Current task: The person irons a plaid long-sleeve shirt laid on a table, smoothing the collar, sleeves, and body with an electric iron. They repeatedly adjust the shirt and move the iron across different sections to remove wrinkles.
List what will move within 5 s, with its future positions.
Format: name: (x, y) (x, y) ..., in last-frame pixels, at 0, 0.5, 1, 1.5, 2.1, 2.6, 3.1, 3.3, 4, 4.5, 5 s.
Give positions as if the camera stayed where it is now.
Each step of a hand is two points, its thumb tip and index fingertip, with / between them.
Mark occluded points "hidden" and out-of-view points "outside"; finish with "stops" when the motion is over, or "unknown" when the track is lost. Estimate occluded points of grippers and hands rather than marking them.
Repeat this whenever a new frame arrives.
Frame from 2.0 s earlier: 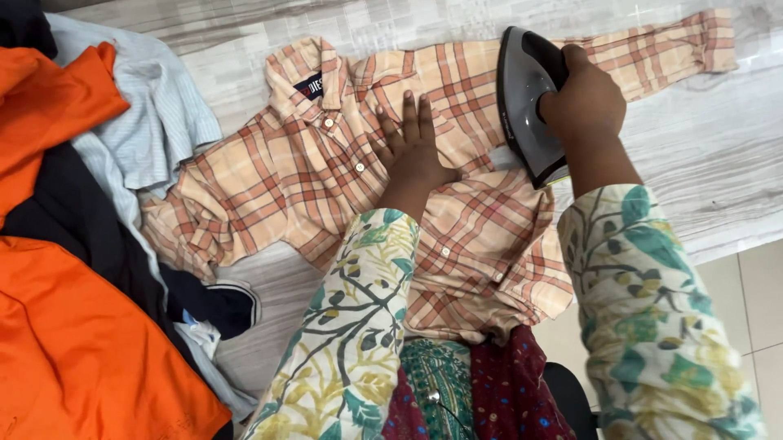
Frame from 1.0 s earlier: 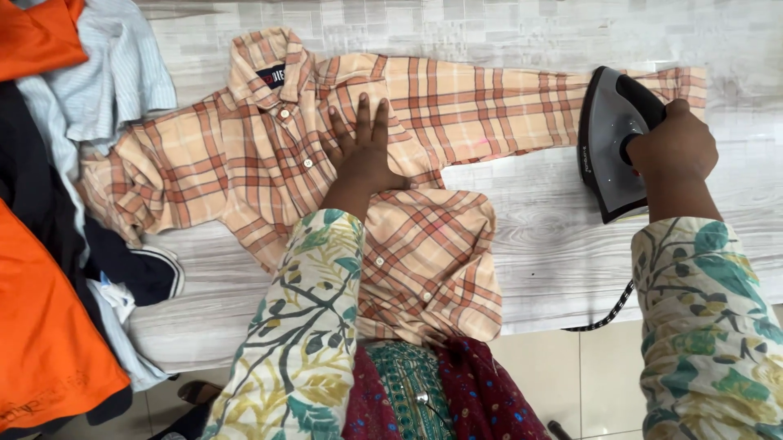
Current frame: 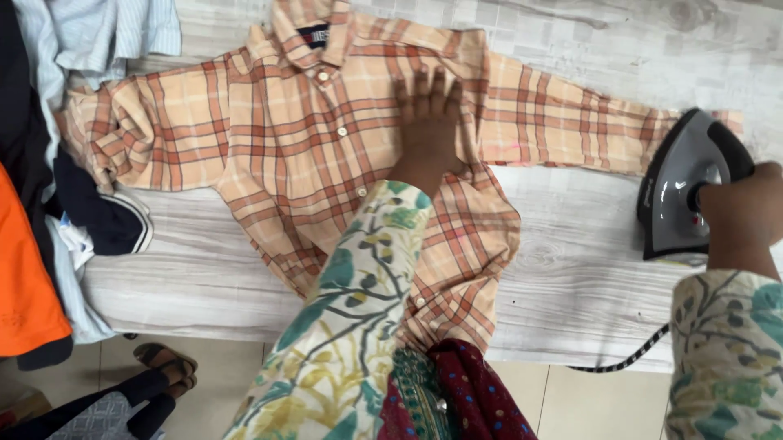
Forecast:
black and gray electric iron: (692, 189) (727, 260) (700, 281) (566, 263) (366, 199) (341, 180) (327, 196) (346, 190) (444, 153) (464, 153) (504, 166)
peach plaid long-sleeve shirt: (355, 165) (402, 162) (424, 191) (407, 197) (400, 188) (390, 177) stops
left hand: (463, 175)/(455, 76) (517, 163)/(511, 80) (386, 287)/(365, 228) (355, 273)/(340, 218) (306, 168)/(289, 136) (271, 153)/(258, 120) (296, 145)/(276, 113) (297, 154)/(280, 122) (409, 138)/(403, 98) (396, 138)/(396, 99) (397, 140)/(396, 102)
right hand: (707, 201)/(739, 187) (743, 267)/(779, 262) (708, 283)/(742, 274) (569, 270)/(611, 242) (366, 213)/(387, 157) (336, 179)/(344, 130) (327, 200)/(328, 150) (342, 195)/(347, 147) (447, 166)/(468, 112) (471, 153)/(497, 106) (514, 168)/(542, 126)

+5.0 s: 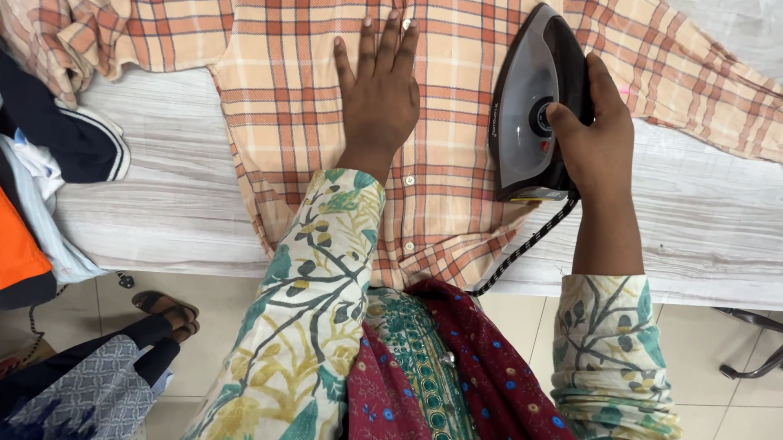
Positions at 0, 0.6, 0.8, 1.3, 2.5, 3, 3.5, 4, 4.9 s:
black and gray electric iron: (540, 110) (555, 159) (565, 192) (531, 247) (347, 172) (416, 166) (363, 199) (398, 198) (529, 224)
peach plaid long-sleeve shirt: (410, 122) (410, 122) (410, 122) (427, 147) (455, 128) stops
left hand: (408, 76)/(408, 26) (409, 76)/(410, 28) (408, 81)/(405, 29) (357, 294)/(371, 256) (330, 196)/(323, 100) (333, 196)/(320, 97) (337, 192)/(325, 94) (336, 192)/(321, 96) (354, 183)/(327, 102)
right hand: (554, 111)/(593, 58) (570, 171)/(607, 123) (579, 200)/(616, 153) (544, 253)/(581, 199) (361, 181)/(382, 126) (431, 172)/(461, 131) (381, 205)/(406, 158) (414, 201)/(443, 156) (530, 232)/(554, 184)

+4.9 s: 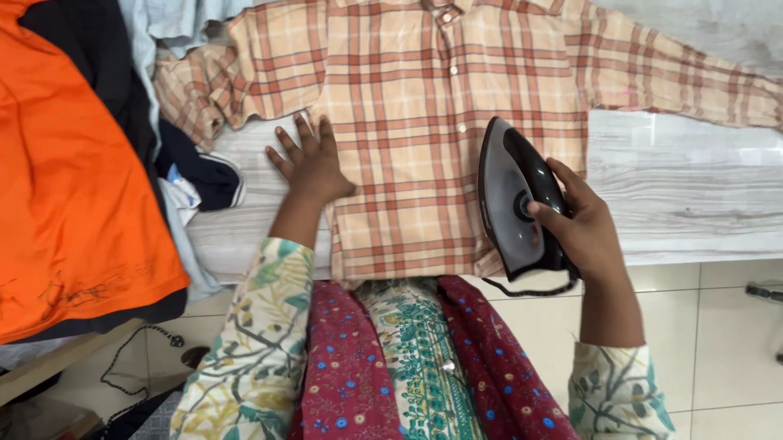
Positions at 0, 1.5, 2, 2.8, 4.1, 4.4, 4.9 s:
black and gray electric iron: (521, 199) (617, 173) (697, 181) stops
peach plaid long-sleeve shirt: (459, 128) (459, 128) (459, 128) (423, 79) (462, 28) (455, 26) (448, 57)
left hand: (361, 188)/(328, 117) (446, 164)/(444, 122) (402, 171)/(377, 133) (327, 42)/outside outside (372, 124)/(363, 73) (335, 212)/(329, 184)
right hand: (528, 211)/(545, 164) (616, 182)/(640, 137) (676, 196)/(709, 157) (536, 13)/outside outside (502, 117)/(478, 100) (597, 162)/(580, 157)

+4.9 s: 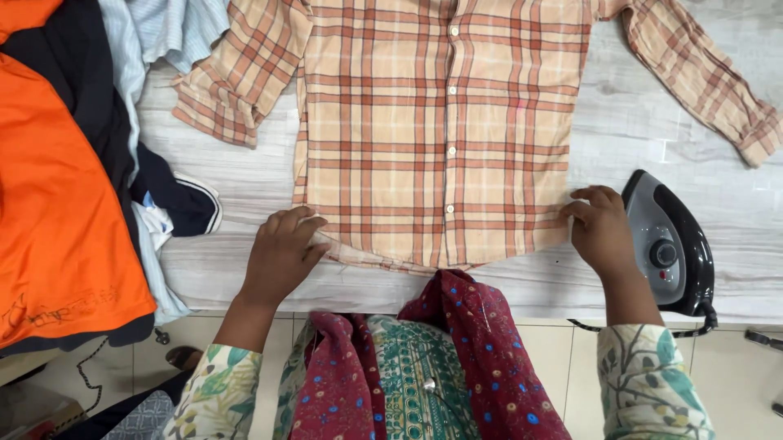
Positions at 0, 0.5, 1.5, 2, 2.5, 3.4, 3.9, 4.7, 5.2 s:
black and gray electric iron: (668, 244) (668, 244) (578, 225) (295, 112) (266, 58) (278, 112) (284, 119) (343, 180) (454, 107)
peach plaid long-sleeve shirt: (443, 110) (443, 116) (420, 108) (392, 74) stops
left hand: (325, 249)/(321, 222) (313, 237)/(306, 231) (309, 252)/(304, 239) (278, 149)/(275, 124) (273, 41)/(276, 4) (275, 61)/(271, 24) (273, 112)/(267, 74) (269, 111)/(263, 76) (366, 115)/(357, 70)
right hand: (578, 218)/(562, 212) (543, 257)/(541, 240) (595, 229)/(623, 195) (313, 134)/(337, 78) (284, 67)/(320, 28) (295, 131)/(332, 92) (300, 138)/(335, 99) (350, 205)/(387, 163) (452, 122)/(486, 76)

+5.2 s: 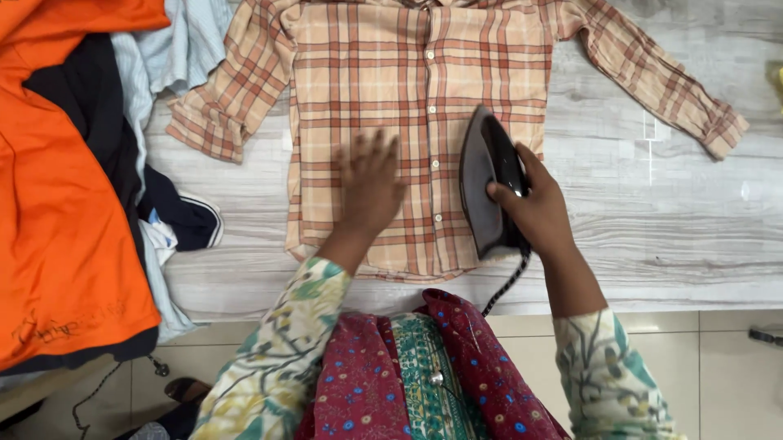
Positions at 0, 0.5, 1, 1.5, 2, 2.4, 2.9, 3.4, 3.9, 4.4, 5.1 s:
black and gray electric iron: (493, 183) (494, 169) (515, 189) (503, 207) (512, 237) (491, 243) (560, 254) (553, 202) (521, 193) (531, 107) (533, 71)
left hand: (401, 179)/(390, 139) (432, 149)/(432, 115) (434, 159)/(428, 124) (431, 180)/(427, 149) (449, 210)/(446, 178) (445, 225)/(442, 192) (443, 224)/(441, 192) (507, 308)/(529, 266) (498, 288)/(531, 282) (493, 161)/(483, 115) (482, 131)/(460, 77)
right hand: (488, 191)/(515, 146) (499, 165)/(520, 127) (516, 187)/(540, 148) (509, 225)/(529, 171) (517, 262)/(538, 208) (499, 274)/(516, 220) (564, 272)/(590, 222) (578, 246)/(582, 194) (541, 195)/(533, 187) (562, 102)/(556, 92) (560, 67)/(569, 35)

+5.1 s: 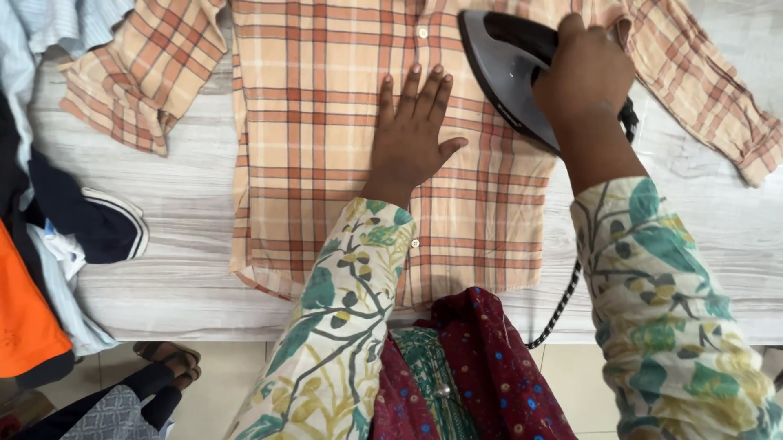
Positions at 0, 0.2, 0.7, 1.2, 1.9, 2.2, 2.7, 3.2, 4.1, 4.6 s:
black and gray electric iron: (529, 76) (541, 86) (408, 151) (357, 140) (370, 49) (416, 126) (505, 204) (491, 299) (614, 278) (480, 142)
peach plaid long-sleeve shirt: (401, 116) (401, 116) (401, 116) (401, 116) (401, 116) (401, 116) (398, 160) (395, 192) (396, 177) (405, 166)
left hand: (467, 139)/(447, 77) (463, 144)/(443, 83) (370, 286)/(369, 232) (352, 268)/(360, 218) (347, 267)/(353, 219) (350, 266)/(349, 211) (328, 224)/(312, 173) (319, 284)/(303, 235) (471, 307)/(491, 264) (408, 155)/(389, 102)
right hand: (558, 74)/(571, 39) (567, 85)/(595, 39) (437, 164)/(437, 126) (382, 138)/(373, 115) (397, 47)/(389, 14) (449, 125)/(448, 101) (532, 206)/(538, 190) (520, 324)/(522, 304) (644, 307)/(661, 287) (519, 147)/(523, 115)

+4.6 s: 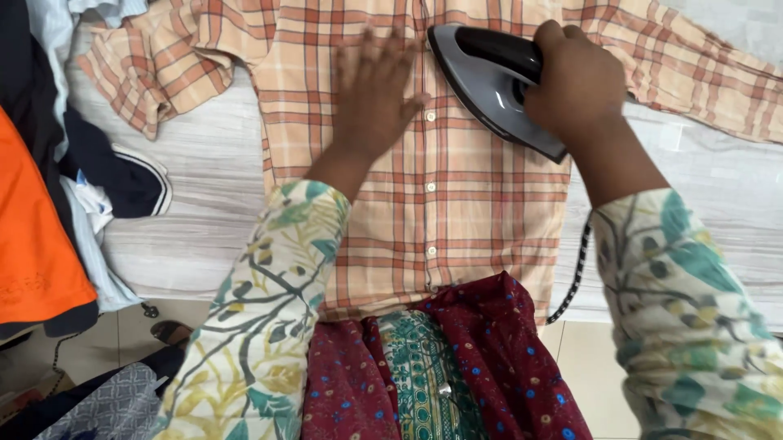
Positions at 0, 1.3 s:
black and gray electric iron: (502, 86) (527, 22)
left hand: (428, 99)/(410, 46) (436, 31)/outside
right hand: (542, 90)/(547, 55) (560, 27)/outside

